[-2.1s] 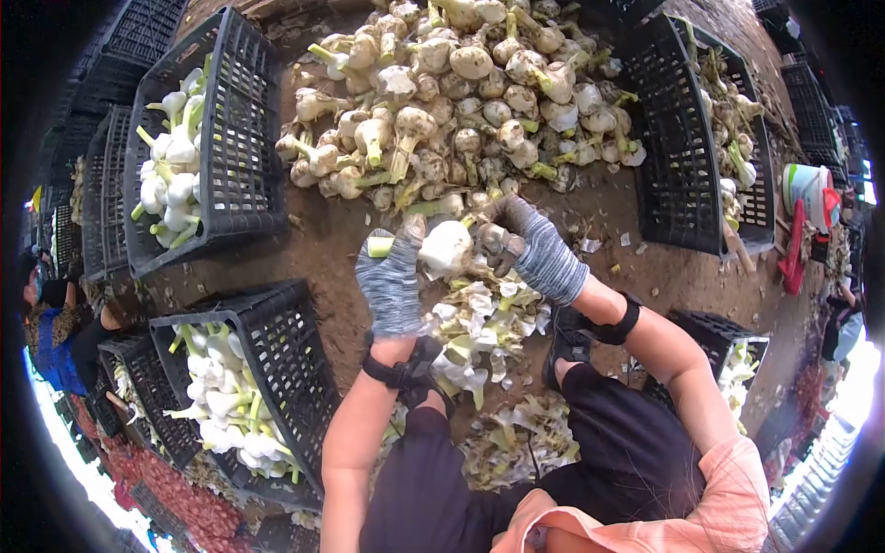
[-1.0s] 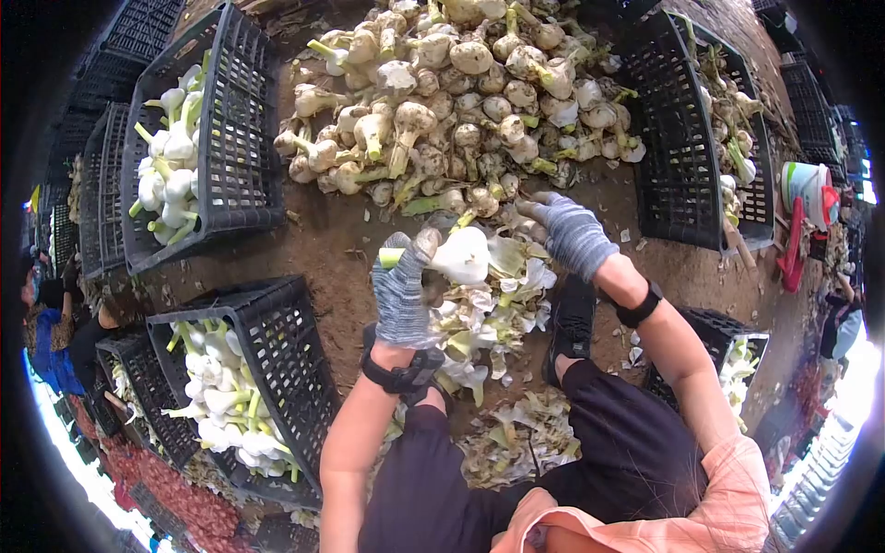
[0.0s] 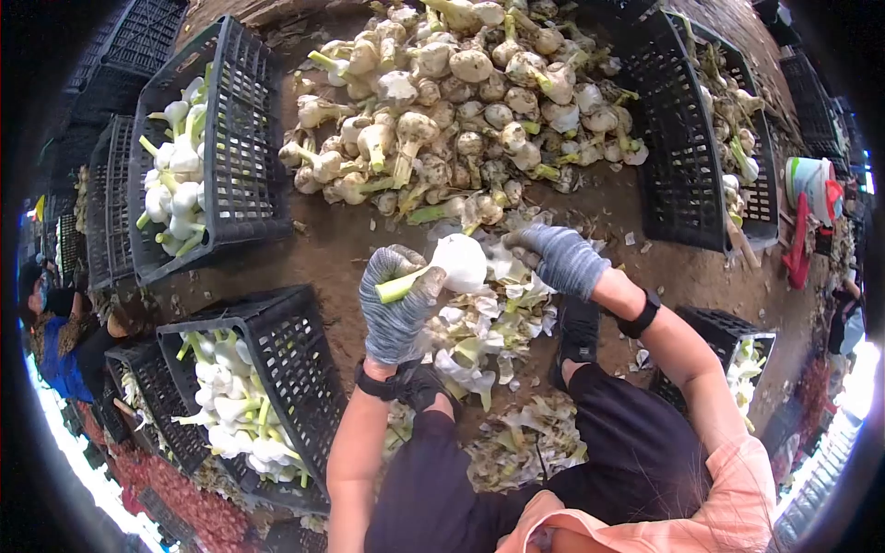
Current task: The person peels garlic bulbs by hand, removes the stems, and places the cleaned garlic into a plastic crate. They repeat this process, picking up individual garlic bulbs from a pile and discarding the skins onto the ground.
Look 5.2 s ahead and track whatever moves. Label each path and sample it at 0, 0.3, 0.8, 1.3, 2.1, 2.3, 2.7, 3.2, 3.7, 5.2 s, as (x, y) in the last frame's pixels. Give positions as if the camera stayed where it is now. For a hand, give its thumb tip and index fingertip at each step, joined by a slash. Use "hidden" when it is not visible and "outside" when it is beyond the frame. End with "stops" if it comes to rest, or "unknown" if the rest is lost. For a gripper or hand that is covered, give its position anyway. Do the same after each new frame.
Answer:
garlic bulb with stem: (456, 264) (406, 258) hidden hidden hidden hidden hidden hidden hidden hidden
garlic bulb with stem: (415, 131) (415, 131) (415, 131) (415, 129) (449, 205) (456, 218) (461, 223) (460, 237) (448, 250) (440, 237)
left hand: (440, 274)/(416, 272) (368, 263)/(350, 257) (392, 203)/(362, 181) (425, 166)/(420, 156) (481, 237)/(422, 181) (480, 246)/(433, 201) (478, 262)/(434, 199) (464, 258)/(448, 210) (436, 239)/(457, 234) (405, 240)/(424, 218)
right hand: (517, 247)/(514, 235) (470, 242)/(468, 230) (490, 173)/(488, 156) (433, 150)/(413, 138) (473, 177)/(466, 168) (474, 192)/(470, 188) (487, 209)/(482, 206) (491, 255)/(477, 227) (494, 262)/(486, 246) (531, 328)/(495, 289)

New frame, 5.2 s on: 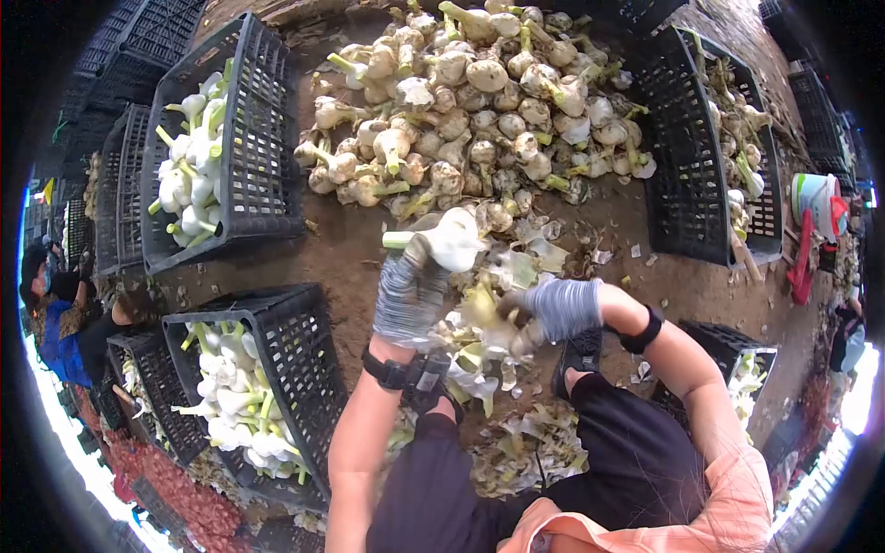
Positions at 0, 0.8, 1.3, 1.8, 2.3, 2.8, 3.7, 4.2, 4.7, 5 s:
garlic bulb with stem: (452, 241) (470, 265) (311, 219) (167, 208) stops
garlic bulb with stem: (391, 147) (391, 147) (391, 147) (391, 147) (473, 206) (475, 239) (496, 254) (469, 241) (452, 236) (406, 233)
left hand: (419, 242)/(438, 221) (433, 257)/(454, 241) (278, 249)/(306, 215) (383, 189)/(357, 164) (490, 201)/(471, 181) (503, 269)/(466, 210) (497, 259)/(478, 237) (438, 245)/(449, 228) (418, 242)/(426, 232) (367, 232)/(383, 223)
right hand: (537, 334)/(502, 294) (528, 306)/(523, 298) (501, 269)/(502, 255) (503, 233)/(508, 221) (472, 217)/(477, 178) (501, 224)/(495, 223) (532, 240)/(519, 236) (541, 279)/(511, 267) (473, 265)/(468, 235) (498, 270)/(489, 265)

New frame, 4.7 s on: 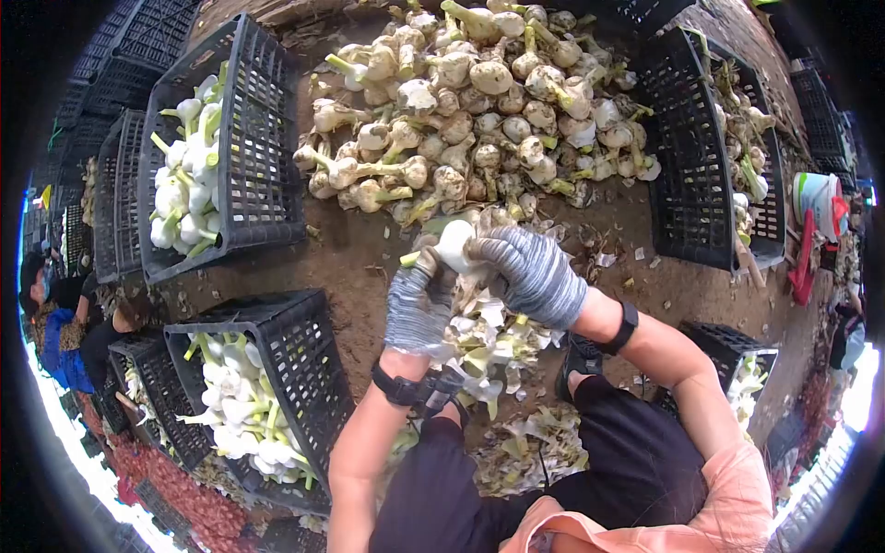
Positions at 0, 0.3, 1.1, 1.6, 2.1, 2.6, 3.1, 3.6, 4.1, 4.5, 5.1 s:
garlic bulb with stem: (458, 246) (410, 242) hidden hidden hidden hidden hidden hidden hidden hidden hidden
garlic bulb with stem: (371, 195) (371, 195) (397, 209) (476, 259) (465, 274) (470, 270) (470, 287) (227, 401) hidden hidden hidden
garlic bulb with stem: (449, 182) (449, 182) (449, 182) (449, 182) (449, 182) (449, 182) (449, 182) (449, 182) (440, 185) (436, 198) (455, 253)
left hand: (424, 253)/(431, 242) (371, 244)/(387, 234) (407, 218)/(385, 187) (502, 290)/(463, 232) (439, 250)/(485, 268) (495, 266)/(478, 249) (445, 285)/(459, 259) (230, 407)/(209, 404) (408, 286)/(387, 269) (438, 259)/(418, 241) (483, 283)/(440, 225)
right hand: (481, 278)/(476, 248) (504, 278)/(495, 273) (467, 246)/(466, 236) (494, 244)/(486, 236) (500, 290)/(491, 263) (512, 272)/(502, 247) (507, 308)/(494, 290) (521, 341)/(522, 321) (441, 193)/(439, 187) (445, 205)/(434, 188) (468, 229)/(462, 221)

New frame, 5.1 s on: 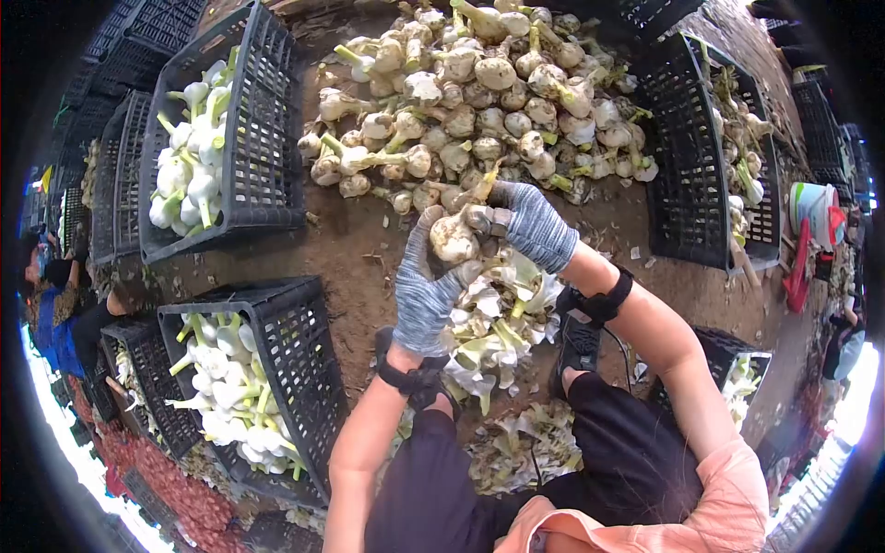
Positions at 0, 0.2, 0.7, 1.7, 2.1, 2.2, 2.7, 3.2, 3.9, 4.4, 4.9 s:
garlic bulb with stem: (455, 236) (458, 241) (456, 251) (483, 275) (476, 261) (471, 244) (382, 239) (417, 240) hidden hidden hidden
small garlic bulb with stem: hidden hidden hidden hidden hidden hidden hidden hidden hidden (438, 240) (476, 250)
left hand: (482, 265)/(441, 208) (456, 256)/(455, 220) (416, 231)/(451, 234) (466, 270)/(466, 255) (450, 244)/(460, 230) (438, 234)/(448, 223) (349, 243)/(356, 226) (380, 231)/(392, 220) (332, 213)/(322, 195) (437, 253)/(427, 225) (496, 271)/(472, 233)
right hand: (469, 212)/(463, 207) (479, 225)/(471, 213) (495, 251)/(488, 237) (500, 258)/(498, 236) (491, 279)/(486, 275) (503, 304)/(489, 291) (507, 277)/(501, 259) (450, 231)/(449, 233) (470, 261)/(465, 255) (475, 229)/(474, 231) (497, 231)/(492, 230)

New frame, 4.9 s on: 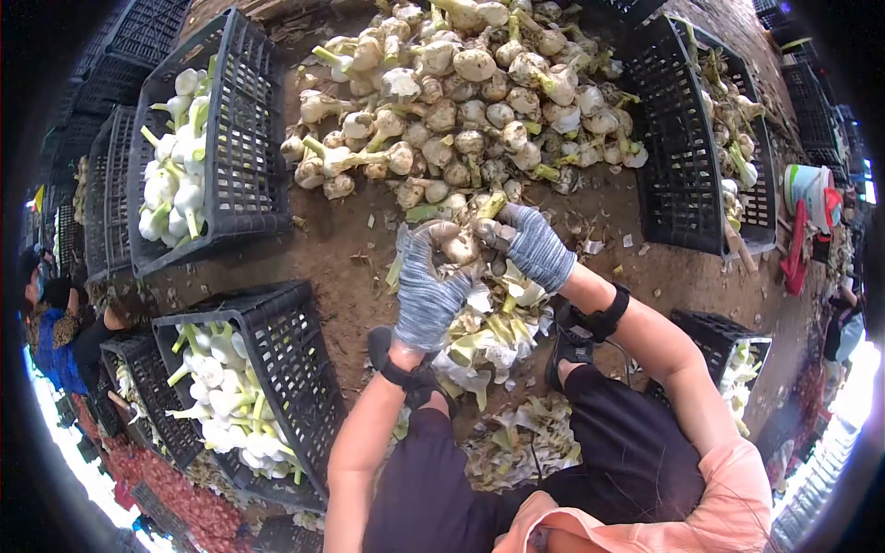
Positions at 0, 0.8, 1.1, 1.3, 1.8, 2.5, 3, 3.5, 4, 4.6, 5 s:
small garlic bulb with stem: (459, 246) (419, 241) (453, 247) (453, 244) (460, 245) (469, 253) (477, 246) (475, 251) (464, 256) (467, 270) (466, 268)
left hand: (481, 267)/(454, 229) (396, 225)/(429, 222) (413, 230)/(443, 224) (442, 235)/(456, 221) (472, 260)/(448, 226) (446, 256)/(444, 230) (467, 262)/(452, 248) (468, 271)/(455, 255) (448, 265)/(433, 251) (441, 258)/(445, 261) (445, 253)/(453, 262)
right hand: (480, 226)/(476, 224) (485, 316)/(471, 300) (473, 237)/(472, 222) (478, 241)/(479, 218) (490, 242)/(484, 236) (513, 279)/(501, 254) (483, 234)/(485, 228) (486, 267)/(478, 238) (515, 256)/(513, 252) (481, 252)/(489, 242) (483, 267)/(479, 237)

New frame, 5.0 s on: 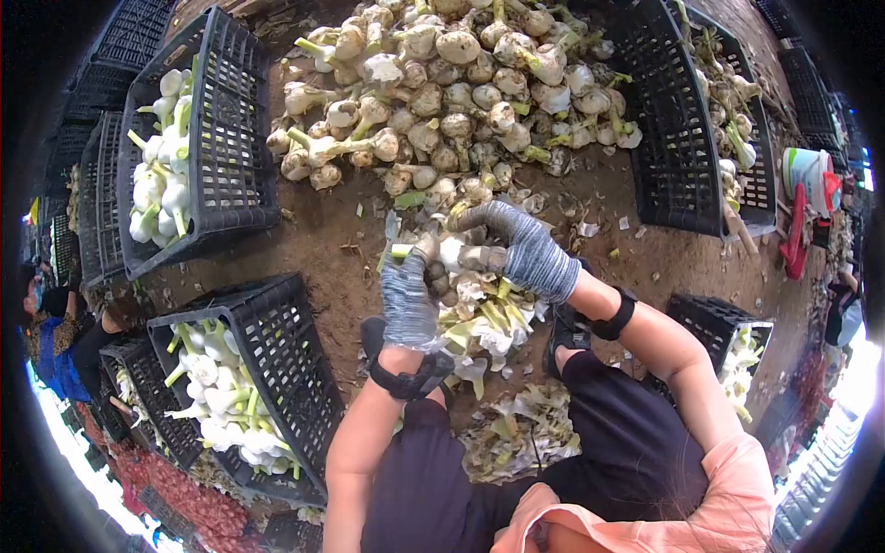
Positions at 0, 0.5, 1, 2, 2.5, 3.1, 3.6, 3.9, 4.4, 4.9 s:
small garlic bulb with stem: (452, 253) (458, 257) (222, 393) hidden hidden hidden hidden hidden hidden hidden
garlic bulb with stem: (473, 192) (473, 192) (473, 192) (457, 231) (460, 248) (443, 230) (445, 249) (453, 240) (457, 240) (446, 250)
left hand: (430, 239)/(439, 247) (433, 239)/(435, 256) (203, 404)/(219, 411) (479, 269)/(436, 216) (462, 267)/(461, 228) (451, 241)/(438, 219) (409, 241)/(449, 217) (421, 226)/(443, 215) (478, 275)/(440, 213) (409, 223)/(445, 234)
right hand: (469, 252)/(465, 221) (469, 244)/(473, 232) (506, 226)/(510, 201) (467, 206)/(473, 202) (488, 229)/(477, 213) (484, 257)/(473, 241) (535, 266)/(523, 251) (502, 260)/(506, 231) (484, 219)/(478, 215) (488, 261)/(478, 244)

